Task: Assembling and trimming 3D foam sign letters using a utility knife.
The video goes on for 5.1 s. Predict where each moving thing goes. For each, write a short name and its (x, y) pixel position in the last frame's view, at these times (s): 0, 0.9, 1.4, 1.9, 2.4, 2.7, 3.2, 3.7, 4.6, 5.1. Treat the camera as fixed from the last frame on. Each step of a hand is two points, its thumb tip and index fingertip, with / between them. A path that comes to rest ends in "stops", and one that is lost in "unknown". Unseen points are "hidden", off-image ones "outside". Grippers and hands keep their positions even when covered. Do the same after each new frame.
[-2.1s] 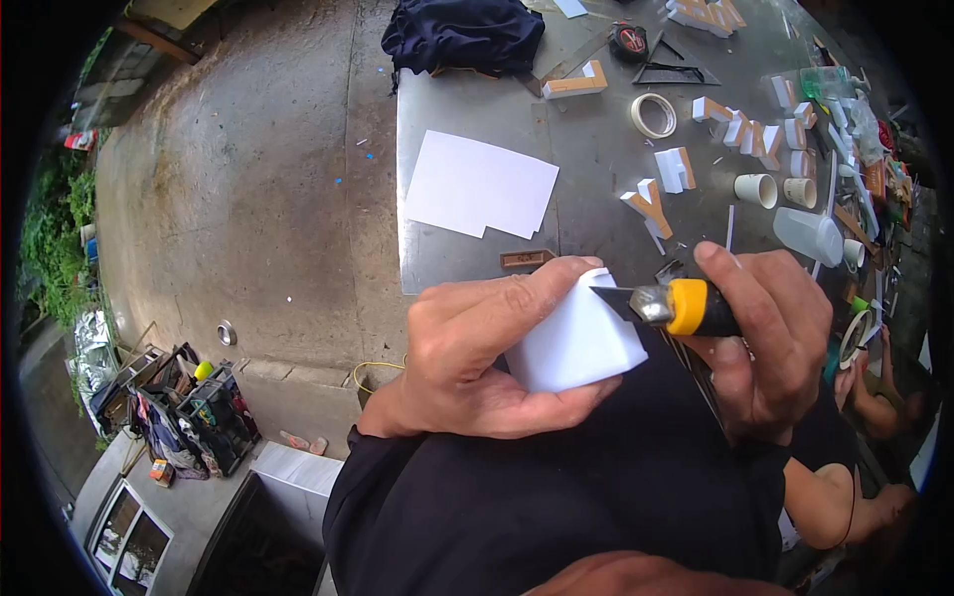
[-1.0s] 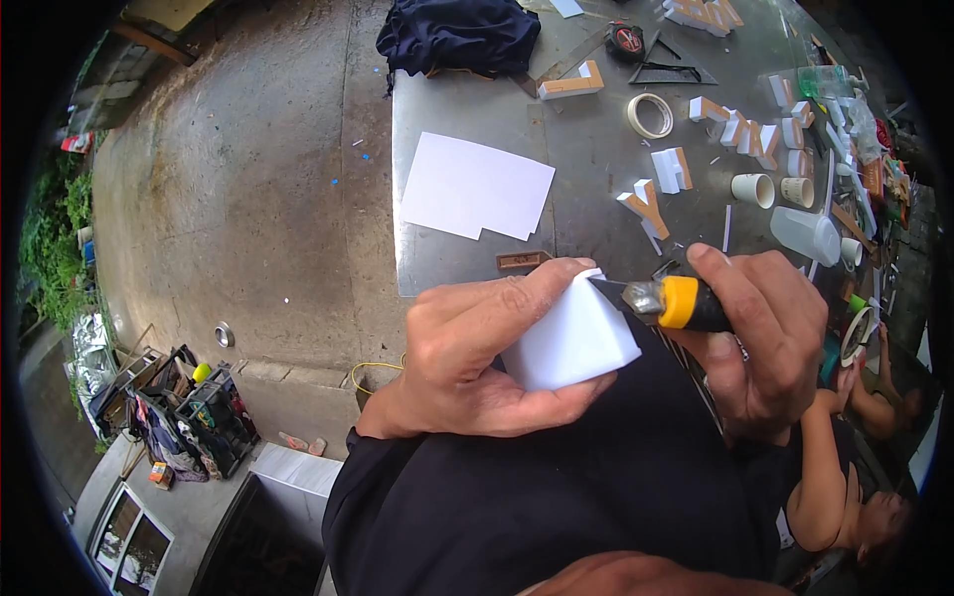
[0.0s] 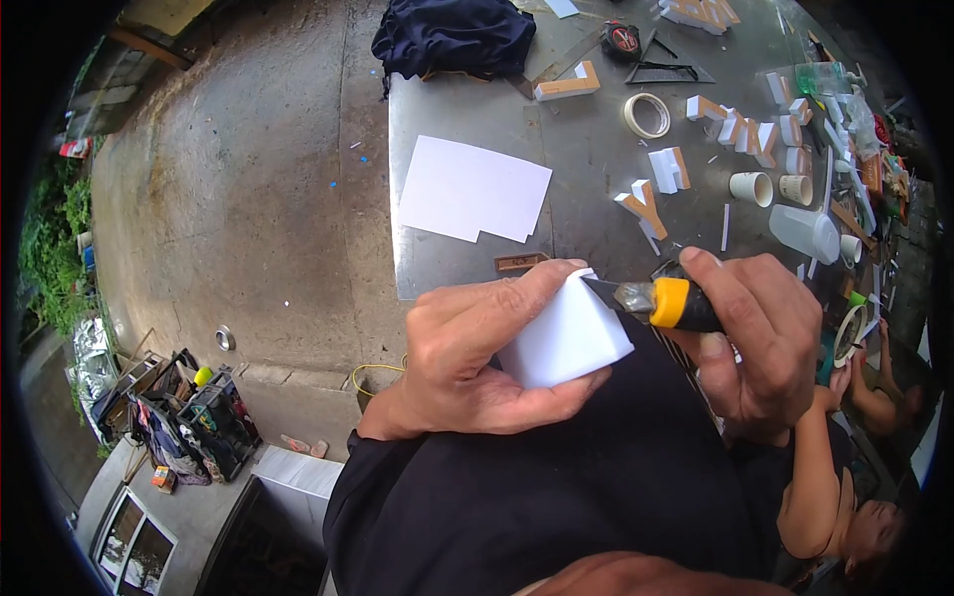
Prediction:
yellow and black utility knife: (674, 304) (675, 302) (672, 297) (738, 232) (613, 233) (605, 241) (630, 220) (638, 217) (573, 214) (525, 213)
white foam letter block with brown face: hidden (570, 327) (567, 322) (525, 300) (565, 276) (547, 304) (589, 249) (563, 211) stops
small white foam strip: hidden (581, 269) (578, 264) (525, 240) (558, 234) (541, 260) (469, 349) (477, 368) (481, 219) (478, 224)
right hand: (707, 329)/(693, 247) (708, 331)/(696, 248) (709, 326)/(697, 245) (741, 270)/(736, 220) (566, 263)/(590, 237) (563, 269)/(582, 259) (605, 230)/(617, 234) (619, 225)/(641, 223) (574, 230)/(575, 204) (540, 227)/(512, 192)

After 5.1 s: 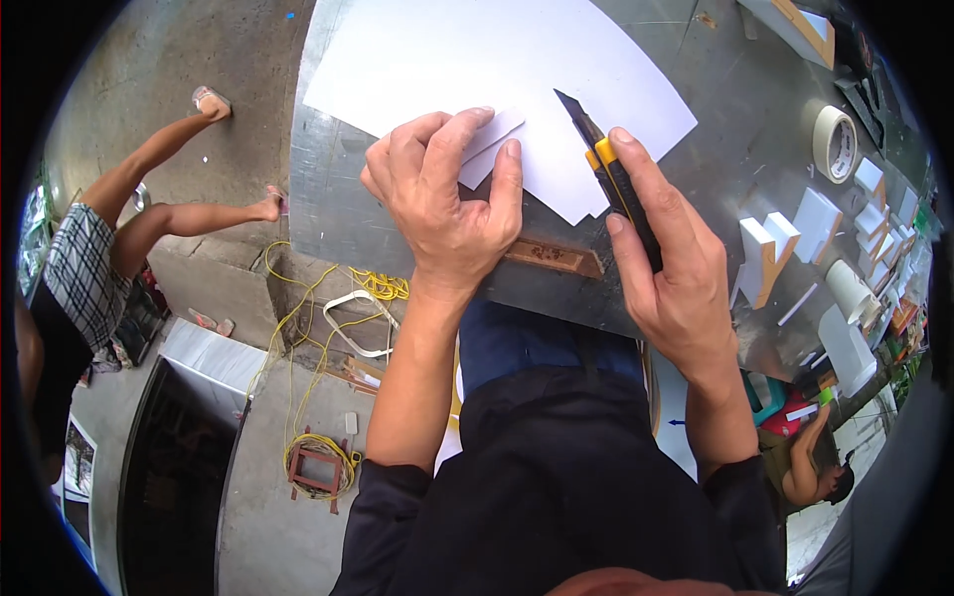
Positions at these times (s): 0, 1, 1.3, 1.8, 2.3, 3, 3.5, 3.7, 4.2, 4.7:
yellow and black utility knife: (616, 182) (565, 171) (565, 171) (571, 174) (566, 175) (560, 173) (558, 167) (562, 172) (585, 169) (580, 178)
small white foam strip: (490, 146) (511, 130) (511, 129) (512, 132) (510, 132) (512, 132) (514, 130) stops
right hand: (624, 217)/(622, 129) (607, 226)/(565, 167) (605, 223)/(565, 162) (607, 224)/(568, 163) (607, 231)/(564, 169) (606, 243)/(558, 171) (604, 231)/(558, 165) (602, 229)/(564, 164) (611, 220)/(589, 137) (615, 230)/(579, 155)

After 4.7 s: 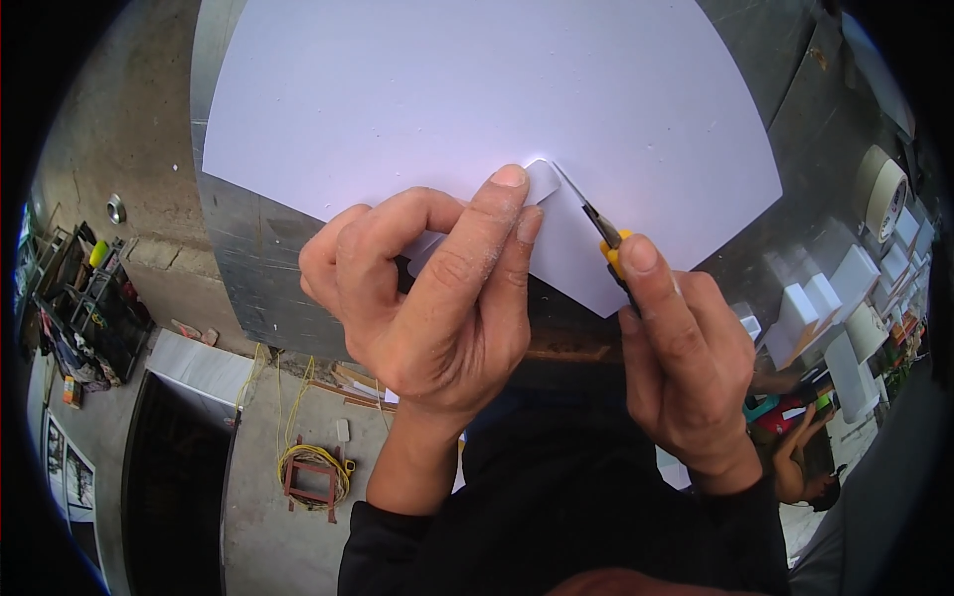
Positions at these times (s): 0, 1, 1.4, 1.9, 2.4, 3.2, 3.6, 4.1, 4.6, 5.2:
yellow and black utility knife: (616, 250) (609, 248) (598, 241) (593, 240) (600, 247) (632, 266) (718, 320) outside outside hidden
small white foam strip: (538, 182) (536, 184) (535, 183) (532, 181) (536, 181) (537, 183) (480, 283) hidden hidden hidden
left hand: (513, 209)/(507, 172) (515, 211)/(511, 175) (513, 208)/(511, 169) (509, 205)/(508, 170) (511, 206)/(510, 168) (507, 217)/(500, 173) (457, 330)/(432, 267) unknown
right hand: (650, 309)/(627, 234) (643, 309)/(612, 242) (645, 319)/(606, 244) (650, 328)/(607, 247) (654, 334)/(614, 255) (665, 326)/(652, 238) (688, 353)/(760, 278) unknown

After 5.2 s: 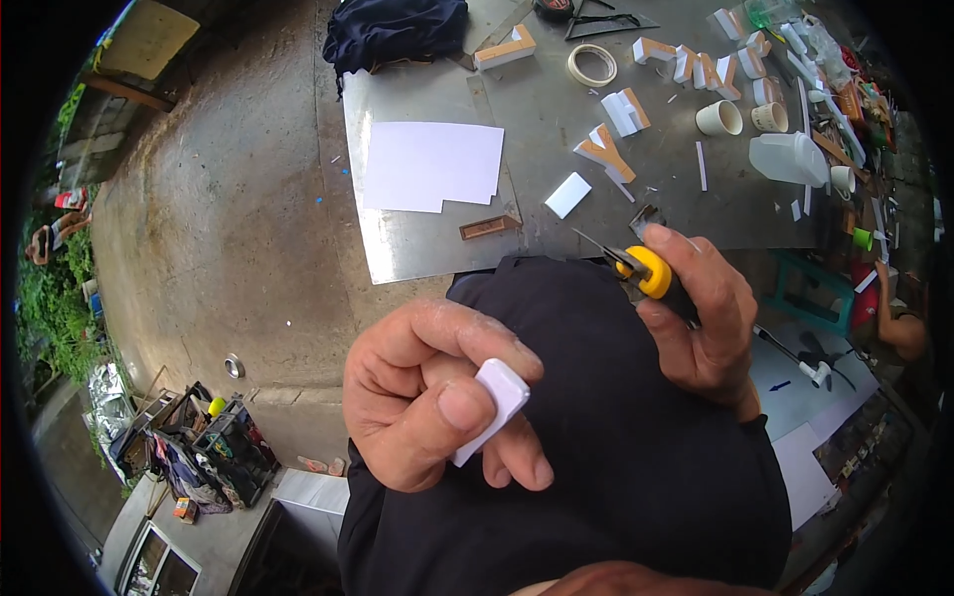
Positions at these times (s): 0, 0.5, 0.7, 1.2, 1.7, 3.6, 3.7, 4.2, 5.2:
yellow and black utility knife: (648, 273) (653, 296) (609, 150) (567, 197) (553, 193) hidden hidden hidden (523, 162)
white foam letter block with brown face: (566, 195) (566, 195) (566, 195) (563, 193) (539, 181) (569, 187) (572, 188) (614, 204) (567, 211)
small white foam strip: (493, 407) (448, 325) (436, 172) (477, 178) (514, 164) hidden hidden hidden hidden
left hand: (449, 384)/(504, 339) (413, 315)/(440, 263) (435, 174)/(442, 169) (473, 176)/(487, 169) (514, 169)/(506, 166) (527, 167)/(534, 174) (531, 165)/(538, 171) (568, 206)/(567, 206) (517, 235)/(519, 195)
right hand: (626, 303)/(654, 233) (607, 299)/(626, 228) (584, 180)/(609, 168) (555, 217)/(576, 192) (546, 222)/(561, 184) (552, 236)/(586, 112) (553, 234)/(585, 111) (587, 268)/(654, 117) (518, 285)/(587, 141)

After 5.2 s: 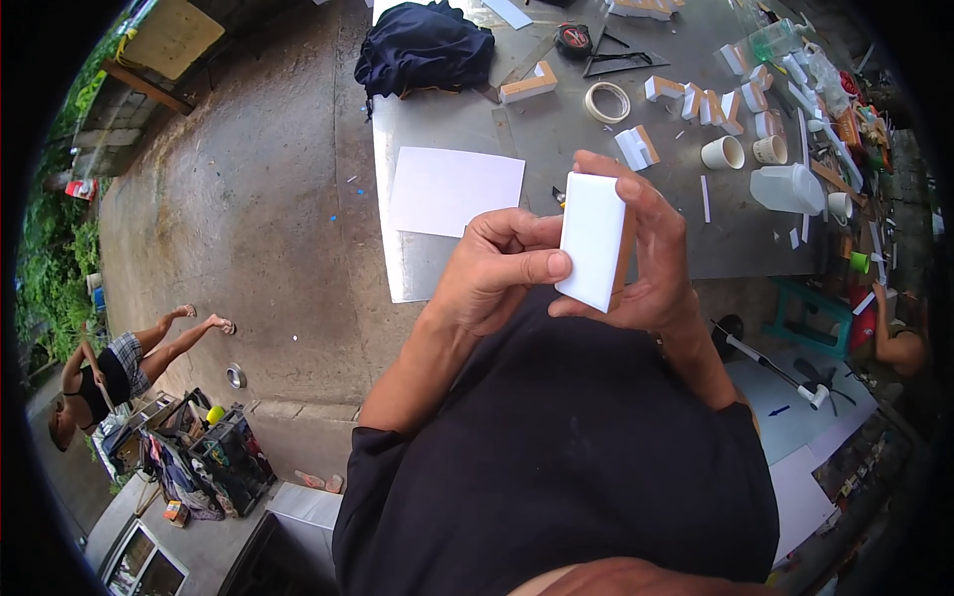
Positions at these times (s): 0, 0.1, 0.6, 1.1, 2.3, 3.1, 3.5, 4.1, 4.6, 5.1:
white foam letter block with brown face: (595, 241) (589, 237) (555, 249) (568, 239) (502, 190) (483, 186) (478, 200) (491, 225) (500, 231) (474, 200)
small white foam strip: hidden hidden hidden (529, 240) hidden hidden (518, 183) (541, 211) (544, 215) hidden
left hand: (551, 260)/(554, 226) (546, 260)/(551, 224) (521, 276)/(524, 237) (520, 284)/(521, 261) (532, 258)/(505, 190) (404, 179)/(497, 146) (385, 193)/(507, 156) (408, 253)/(534, 177) (431, 282)/(544, 181) (504, 261)/(469, 141)
right hand: (550, 305)/(618, 185) (544, 297)/(611, 178) (521, 334)/(586, 173) (517, 267)/(531, 180) (489, 233)/(526, 130) (539, 226)/(549, 191) (526, 278)/(577, 178) (533, 322)/(550, 92) (552, 339)/(553, 100) (611, 421)/(622, 418)

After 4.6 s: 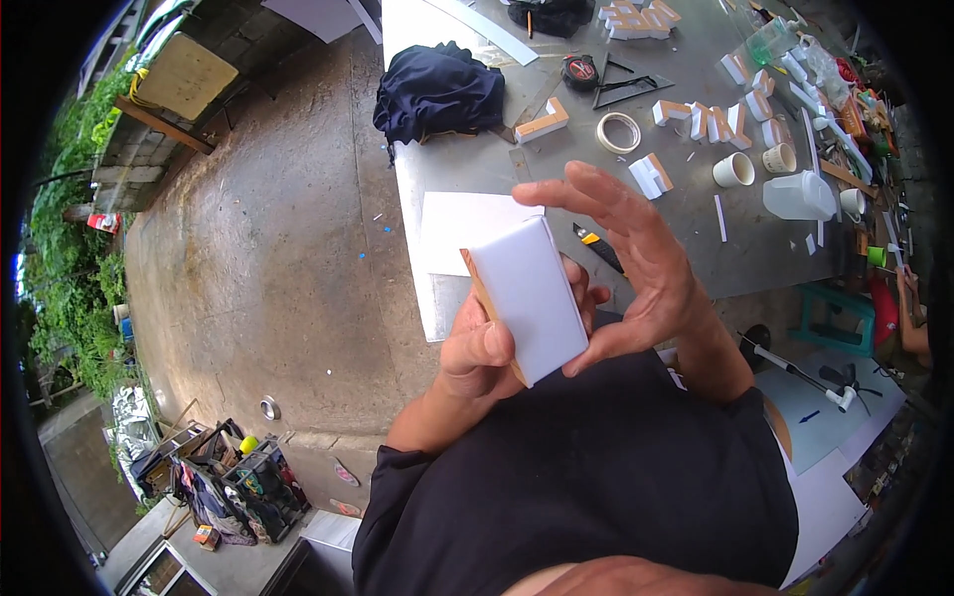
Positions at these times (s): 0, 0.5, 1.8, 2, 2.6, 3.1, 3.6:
yellow and black utility knife: (599, 247) (599, 247) (620, 221) (554, 288) (480, 301) (479, 288) (484, 287)
white foam letter block with brown face: (526, 299) (502, 263) (519, 286) (514, 313) (485, 339) stops
small white foam strip: (563, 283) hidden (508, 248) (508, 273) (484, 293) (489, 288) (494, 290)
left hand: (470, 348)/(563, 245) (531, 319)/(493, 205) (541, 321)/(503, 234) (534, 352)/(502, 255) (500, 383)/(476, 272) (500, 382)/(480, 269) (501, 389)/(485, 271)
right hand: (575, 385)/(565, 182) (611, 464)/(616, 464) (628, 237)/(624, 210) (611, 314)/(609, 227) (568, 348)/(528, 270) (579, 333)/(529, 255) (581, 334)/(531, 257)

